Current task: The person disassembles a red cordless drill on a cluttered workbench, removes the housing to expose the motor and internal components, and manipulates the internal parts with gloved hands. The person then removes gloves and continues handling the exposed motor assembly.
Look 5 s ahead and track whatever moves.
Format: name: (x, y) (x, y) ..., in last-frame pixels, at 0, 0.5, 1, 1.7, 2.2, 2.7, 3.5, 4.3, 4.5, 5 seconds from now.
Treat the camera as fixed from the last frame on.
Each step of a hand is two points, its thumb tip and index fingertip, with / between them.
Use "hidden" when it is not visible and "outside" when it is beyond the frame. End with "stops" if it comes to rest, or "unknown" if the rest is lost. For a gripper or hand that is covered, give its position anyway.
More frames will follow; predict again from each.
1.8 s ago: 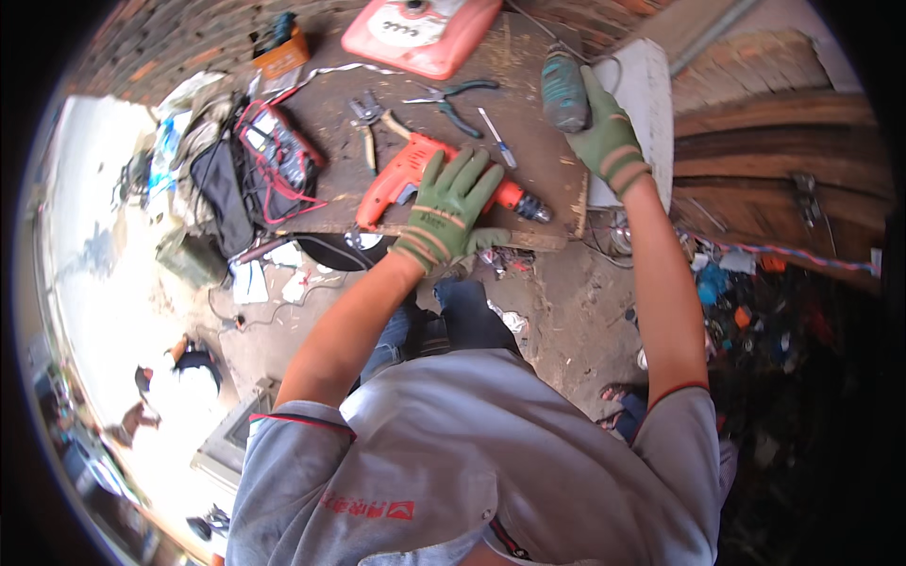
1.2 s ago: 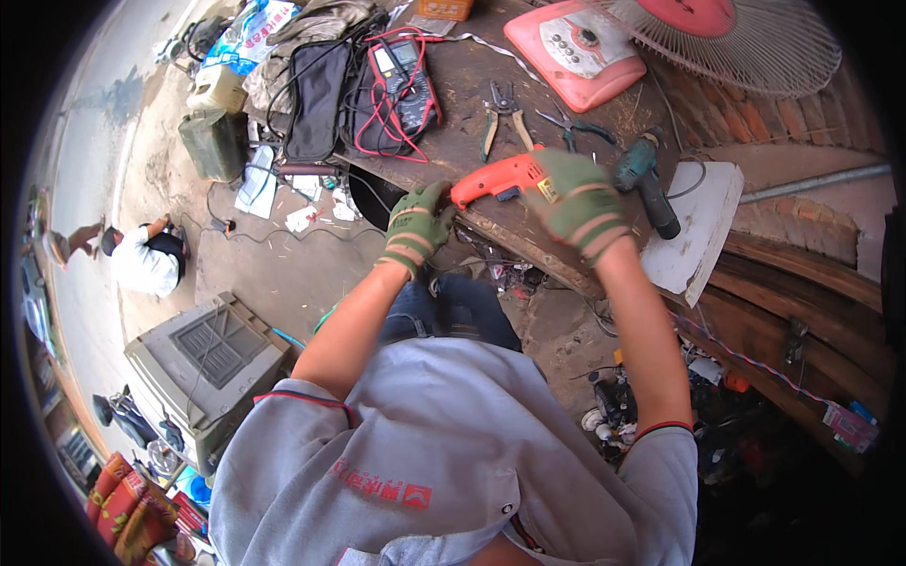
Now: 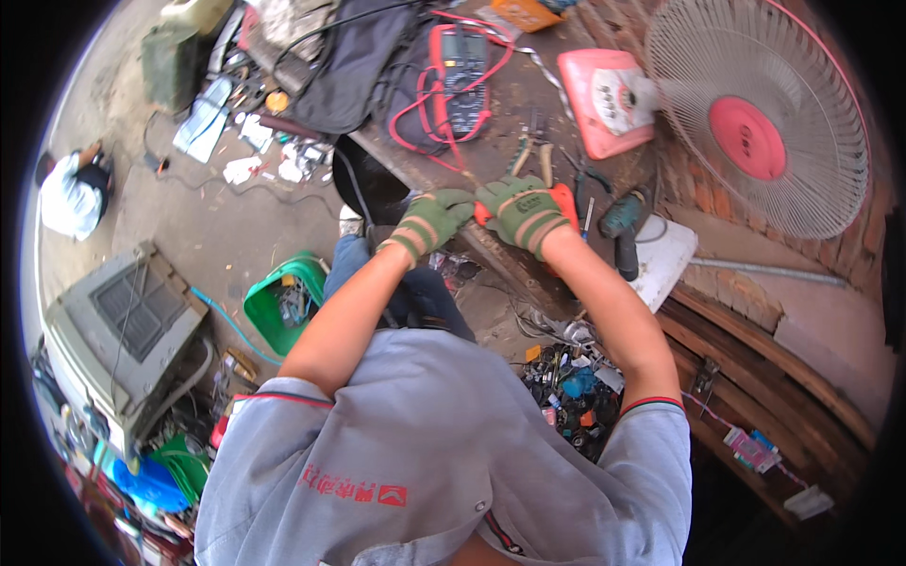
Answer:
red electric drill: (558, 202) (558, 210) (559, 213) (557, 221) (559, 219) (561, 220) (559, 227) stops
small blue-handled screwdriver: (587, 219) (583, 213) (558, 256) (478, 244) (487, 238) (496, 236) (514, 259) (529, 253) (534, 252) hidden
left hand: (469, 210)/(473, 203) (478, 203)/(481, 206) (480, 210)/(489, 214) (471, 227)/(480, 227) (479, 211)/(485, 223) (535, 177)/(539, 217) (536, 191)/(543, 220) (537, 194)/(547, 223) (541, 192)/(555, 222) (527, 194)/(539, 231)
right hand: (489, 212)/(487, 201) (570, 218)/(590, 222) (546, 272)/(544, 272) (460, 261)/(467, 264) (480, 247)/(475, 253) (493, 253)/(499, 237) (505, 280)/(511, 267) (502, 281)/(532, 260) (494, 278)/(541, 261) (495, 284)/(531, 256)

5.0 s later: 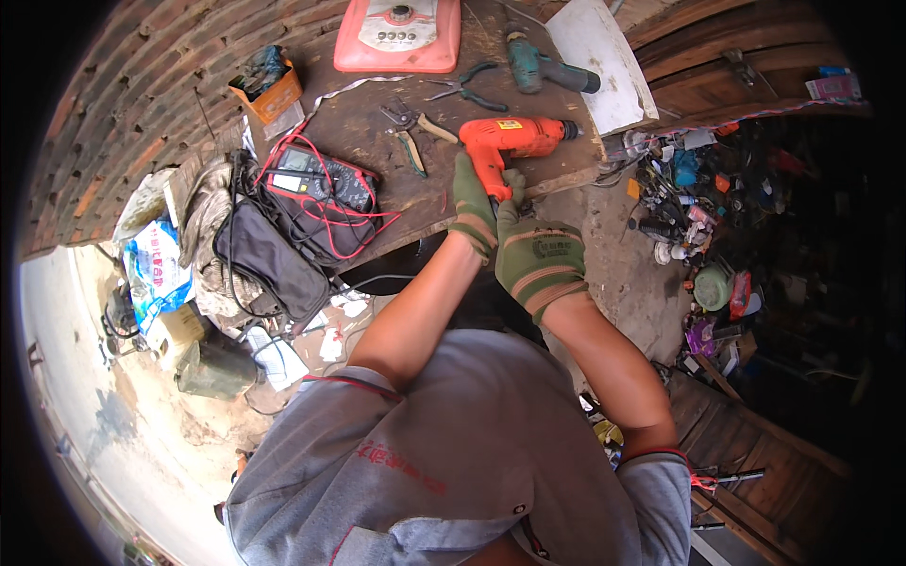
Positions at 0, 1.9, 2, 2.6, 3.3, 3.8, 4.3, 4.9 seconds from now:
red electric drill: (507, 139) (499, 134) (499, 133) (500, 130) (502, 130) (504, 128) (496, 131) (485, 135)
small blue-handled screwdriver: hidden (510, 204) (510, 204) (515, 186) (513, 178) (512, 180) hidden hidden
left hand: (458, 154)/(498, 158) (448, 152)/(485, 153) (447, 151)/(484, 153) (448, 143)/(481, 142) (447, 140)/(479, 139) (446, 136)/(485, 141) (432, 147)/(477, 159) (428, 165)/(469, 172)
right hand: (512, 238)/(508, 191) (526, 228)/(516, 201) (527, 227)/(516, 200) (532, 212)/(521, 181) (529, 201)/(521, 179) (522, 203)/(514, 177) (532, 161)/(541, 109) (520, 162)/(514, 126)

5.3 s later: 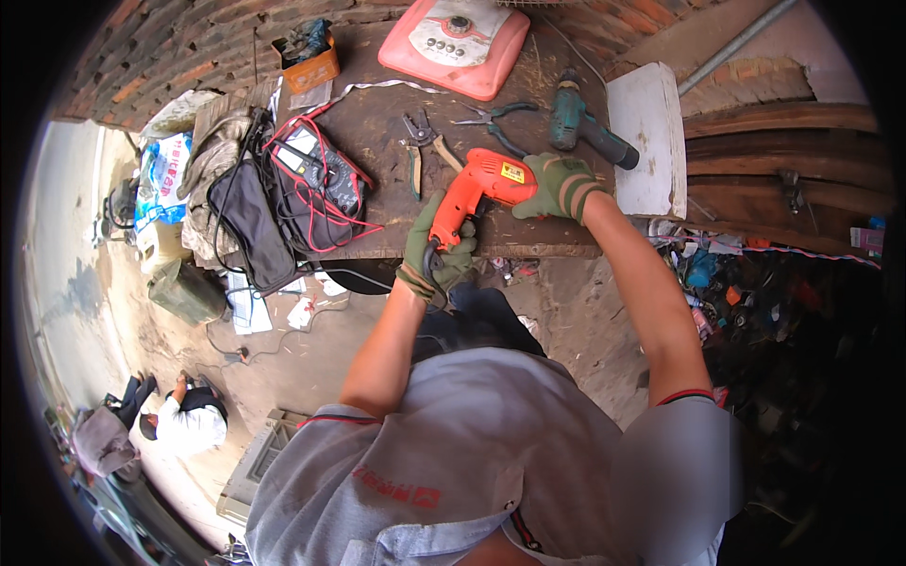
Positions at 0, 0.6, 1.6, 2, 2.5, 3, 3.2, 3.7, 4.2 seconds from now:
red electric drill: (495, 177) (496, 178) (493, 204) (492, 210) (500, 212) (497, 205) (497, 213) (487, 223) (488, 216)
left hand: (437, 195)/(466, 206) (452, 200)/(443, 188) (460, 227)/(436, 182) (452, 235)/(435, 187) (457, 226)/(444, 192) (455, 215)/(439, 183) (458, 232)/(440, 193) (456, 245)/(425, 215) (459, 237)/(433, 202)
right hand: (523, 216)/(533, 174) (519, 217)/(535, 164) (546, 235)/(546, 189) (545, 240)/(543, 191) (548, 242)/(545, 191) (550, 237)/(552, 188) (549, 238)/(552, 188) (542, 240)/(542, 190) (530, 175)/(521, 169)

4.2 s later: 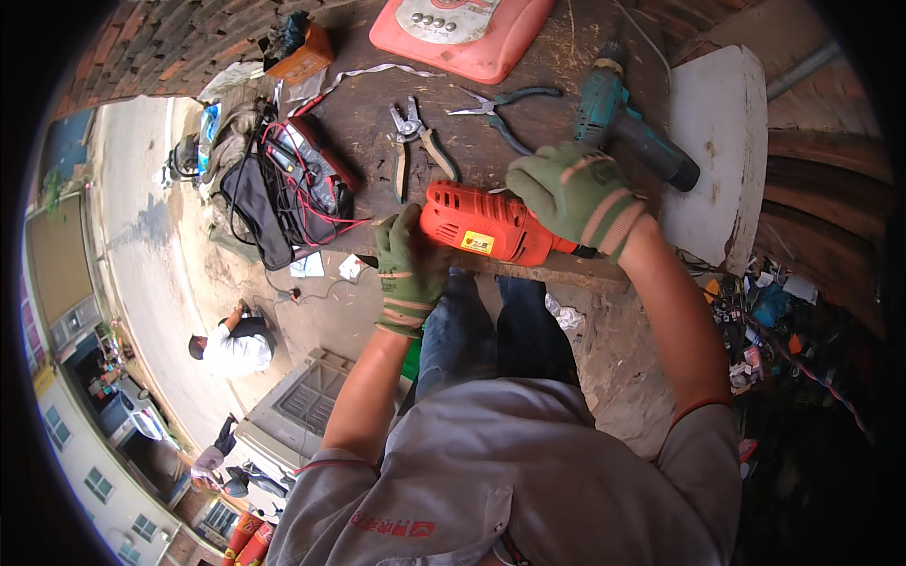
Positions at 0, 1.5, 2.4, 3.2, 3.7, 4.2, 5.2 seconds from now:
red electric drill: (484, 225) (495, 207) (498, 213) (497, 203) (513, 200) (507, 189) (500, 181)
small blue-handled screwdriver: (501, 191) (477, 167) hidden hidden (562, 221) (560, 210) hidden
left hand: (449, 244)/(414, 207) (457, 231)/(433, 193) (469, 213)/(477, 159) (466, 213)/(477, 153) (489, 218)/(526, 158) (492, 227)/(536, 149) (476, 209)/(538, 151)
right hand: (525, 187)/(520, 177) (478, 162)/(487, 161) (491, 161)/(492, 152) (523, 143)/(526, 139) (555, 234)/(581, 187) (562, 212)/(594, 181) (413, 232)/(396, 211)

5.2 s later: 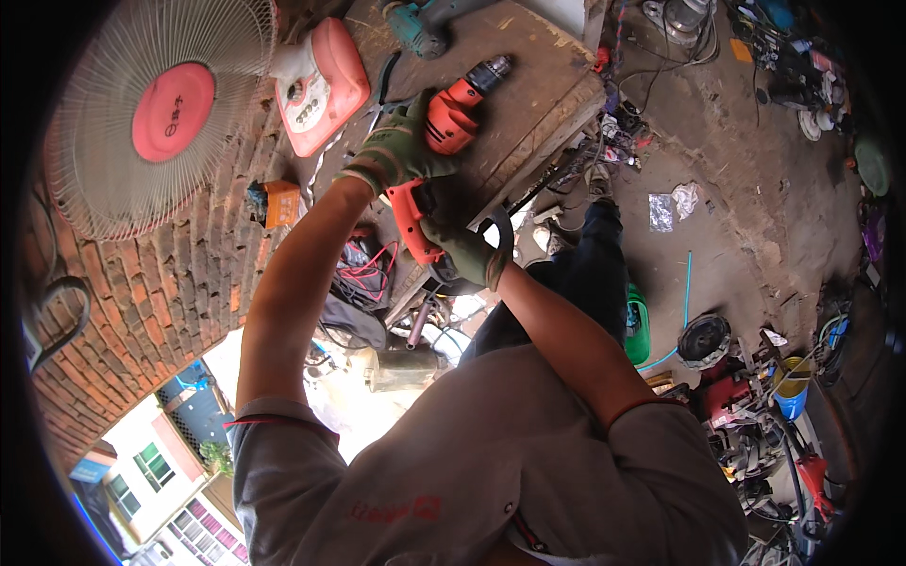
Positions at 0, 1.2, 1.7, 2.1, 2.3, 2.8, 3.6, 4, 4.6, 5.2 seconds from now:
red electric drill: (437, 134) (446, 141) (458, 147) (457, 146) (459, 147) (466, 143) (464, 139) (460, 144) (467, 141) (483, 120)
left hand: (447, 166)/(436, 93) (459, 181)/(422, 133) (459, 172)/(426, 138) (455, 175)/(431, 137) (450, 173)/(429, 131) (448, 164)/(432, 131) (457, 174)/(434, 120) (454, 177)/(435, 118) (460, 170)/(439, 135) (474, 153)/(454, 125)
right hand: (421, 222)/(408, 224) (486, 187)/(498, 151) (504, 125)/(496, 98) (505, 123)/(491, 95) (491, 124)/(489, 95) (448, 122)/(463, 121) (512, 124)/(485, 93) (513, 122)/(491, 95) (508, 117)/(499, 92) (509, 118)/(441, 106)

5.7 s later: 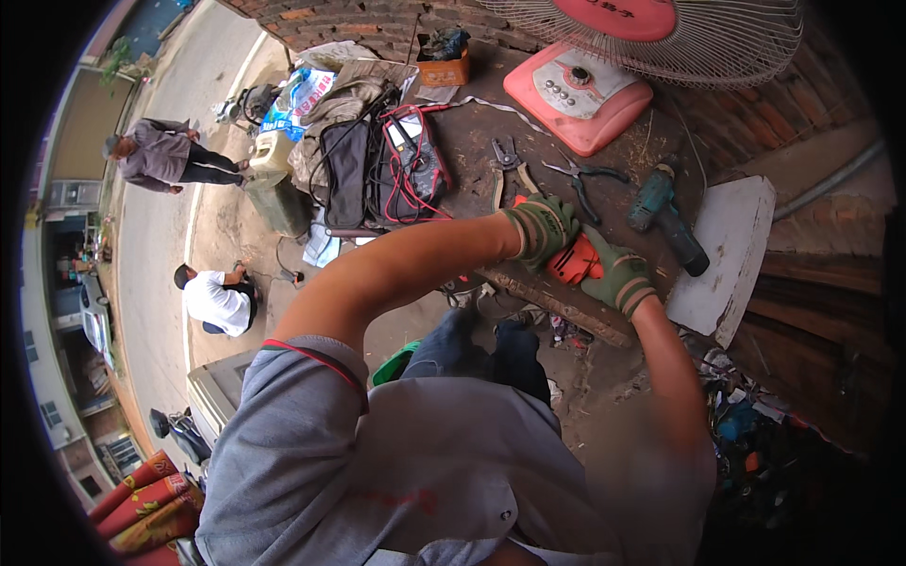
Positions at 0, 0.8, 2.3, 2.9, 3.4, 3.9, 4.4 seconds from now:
red electric drill: (571, 256) (578, 253) (549, 221) (574, 244) (573, 245) (561, 235) (542, 219)
left hand: (531, 260)/(564, 228) (539, 257)/(560, 238) (484, 238)/(480, 218) (542, 259)/(578, 211) (544, 243)/(575, 218) (532, 243)/(565, 186) (492, 240)/(492, 229)
right hand: (584, 283)/(583, 227) (588, 274)/(593, 223) (595, 272)/(606, 222) (588, 270)/(609, 248) (586, 272)/(607, 250) (588, 272)/(608, 244) (560, 268)/(578, 197)

